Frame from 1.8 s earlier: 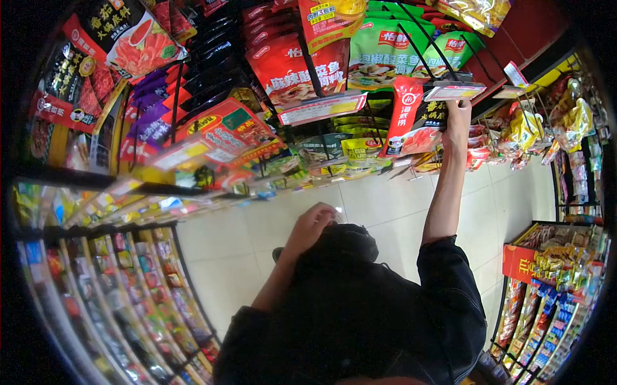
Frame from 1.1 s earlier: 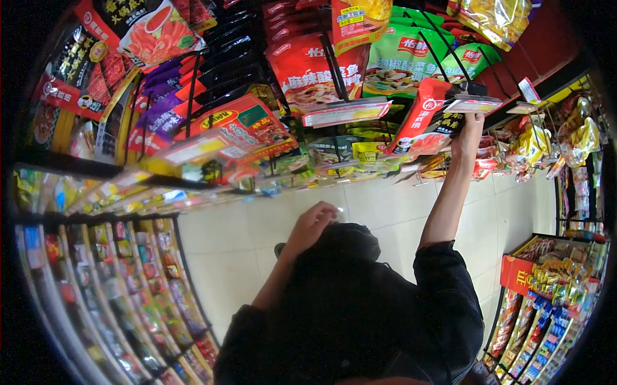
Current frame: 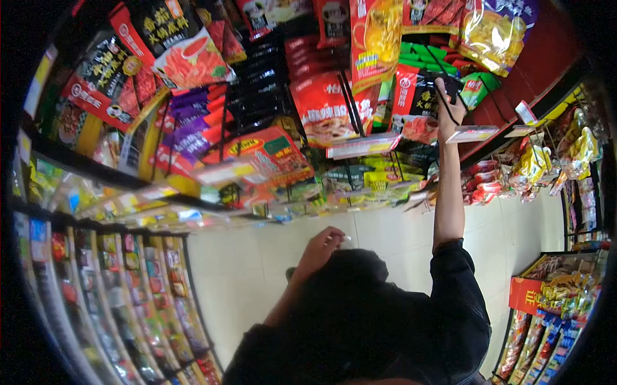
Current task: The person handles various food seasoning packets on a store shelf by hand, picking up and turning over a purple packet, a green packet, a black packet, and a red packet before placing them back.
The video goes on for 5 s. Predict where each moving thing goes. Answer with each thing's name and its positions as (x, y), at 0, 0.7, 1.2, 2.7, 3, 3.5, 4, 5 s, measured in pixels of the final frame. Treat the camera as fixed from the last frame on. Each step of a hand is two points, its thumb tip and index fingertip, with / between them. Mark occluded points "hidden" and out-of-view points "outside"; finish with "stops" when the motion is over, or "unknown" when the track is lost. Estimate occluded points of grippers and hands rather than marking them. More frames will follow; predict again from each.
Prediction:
red spicy fish seasoning packet: (330, 110) (332, 107) (335, 107) (362, 230) (386, 257) (516, 137) (508, 62) (447, 13)
left hand: (337, 237)/(340, 235) (332, 150)/(309, 124) (336, 142)/(301, 123) (341, 246)/(340, 236) (361, 269)/(361, 255) (378, 274)/(380, 249) (370, 272)/(367, 245) (358, 261)/(360, 247)
right hand: (437, 83)/(439, 82) (404, 209)/(404, 206) (395, 236)/(394, 232) (386, 223)/(406, 191) (401, 249)/(416, 218) (571, 116)/(571, 86) unknown

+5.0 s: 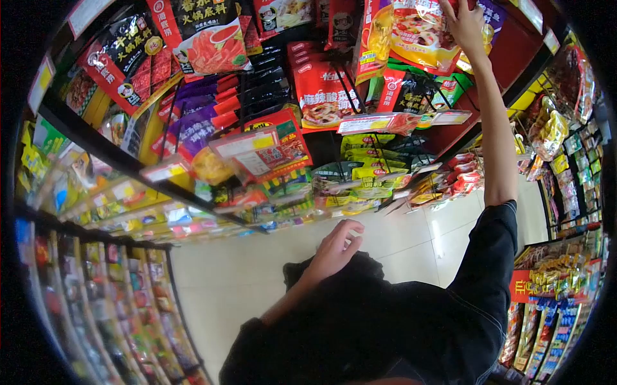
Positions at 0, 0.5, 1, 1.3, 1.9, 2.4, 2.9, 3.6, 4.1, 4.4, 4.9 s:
red spicy fish seasoning packet: (326, 95) (326, 95) (326, 95) (325, 97) (352, 140) (355, 168) (373, 218) (317, 55) (313, 43) (308, 35) (300, 40)
left hand: (360, 240)/(360, 228) (338, 167)/(327, 152) (329, 133)/(314, 129) (324, 132)/(306, 131) (356, 184)/(352, 185) (356, 221)/(351, 216) (350, 283)/(356, 269) outside outside outside outside
right hand: (442, 0)/outside (478, 123)/(477, 112) (419, 207)/(415, 203) (409, 211)/(405, 208) (404, 211)/(408, 200) (390, 181)/(411, 141) (391, 216)/(395, 188) (359, 27)/outside (353, 14)/outside (349, 1)/outside (329, 19)/outside

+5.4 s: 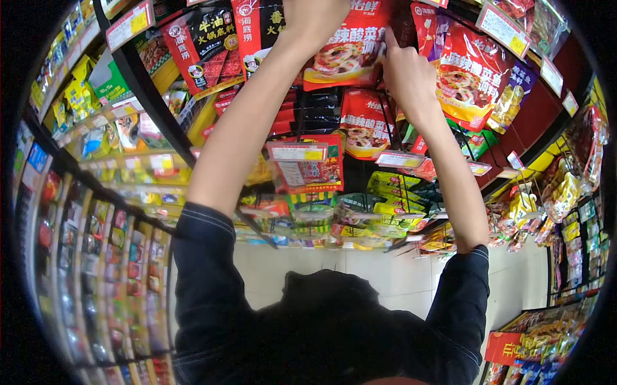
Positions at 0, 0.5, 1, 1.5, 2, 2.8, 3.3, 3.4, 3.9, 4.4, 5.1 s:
red spicy fish seasoning packet: (349, 43) (353, 50) (352, 73) stops
red spicy fish seasoning packet: (367, 123) (367, 123) (367, 123) (357, 126) (364, 148) (380, 151) (386, 184) (386, 191) (354, 221) (315, 195) (310, 168)
left hand: outside (337, 3)/outside (271, 163)/(275, 156) (292, 253)/(295, 249) (307, 256)/(309, 253) (312, 261)/(315, 258) (315, 220)/(308, 201) (316, 209)/(307, 188) (321, 217)/(320, 202) (286, 161)/(282, 150) (286, 145)/(285, 135)
right hand: (384, 58)/(385, 31) (341, 150)/(336, 133) (399, 184)/(398, 177) (375, 143)/(394, 132) (382, 145)/(387, 141) (394, 167)/(390, 165) (417, 193)/(410, 189) (418, 203)/(412, 199) (364, 245)/(361, 230) (326, 206)/(325, 194) (368, 170)/(368, 165)

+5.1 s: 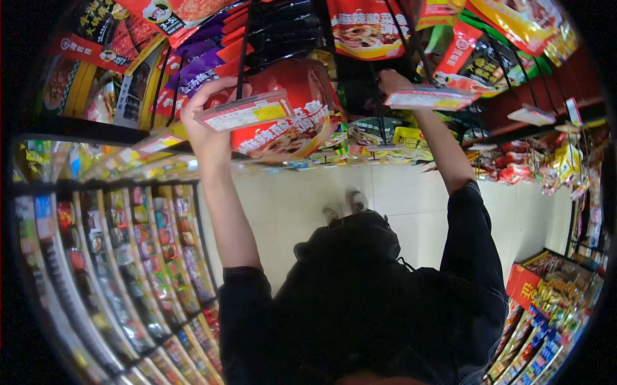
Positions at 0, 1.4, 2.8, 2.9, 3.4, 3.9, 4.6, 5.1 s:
red spicy fish seasoning packet: (285, 114) (277, 119) (280, 127) (277, 123) (282, 114) (280, 117) (286, 110) (278, 121)
left hand: (241, 93)/(235, 80) (253, 96)/(242, 84) (249, 112)/(229, 91) (240, 111)/(221, 93) (235, 93)/(222, 81) (238, 98)/(222, 83) (265, 103)/(244, 89) (345, 204)/(355, 194)
right hand: (383, 83)/(382, 76) (397, 83)/(396, 80) (389, 117)/(387, 103) (397, 136)/(393, 125) (419, 198)/(415, 192) (405, 217)/(401, 213) (410, 237)/(406, 232) (401, 257)/(397, 254)

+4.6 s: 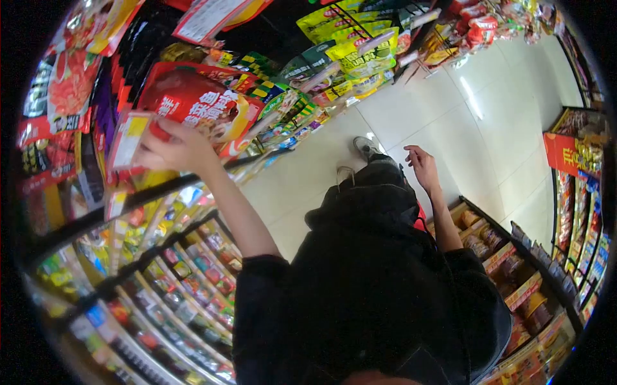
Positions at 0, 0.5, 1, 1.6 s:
red spicy fish seasoning packet: (201, 109) (196, 122) stops
left hand: (162, 119)/(139, 121) (327, 155)/(331, 140) (333, 96)/(328, 83) (302, 81)/(300, 82)
right hand: (412, 151)/(406, 148) (421, 177)/(417, 176) (425, 208)/(421, 207) (410, 211)/(406, 209)

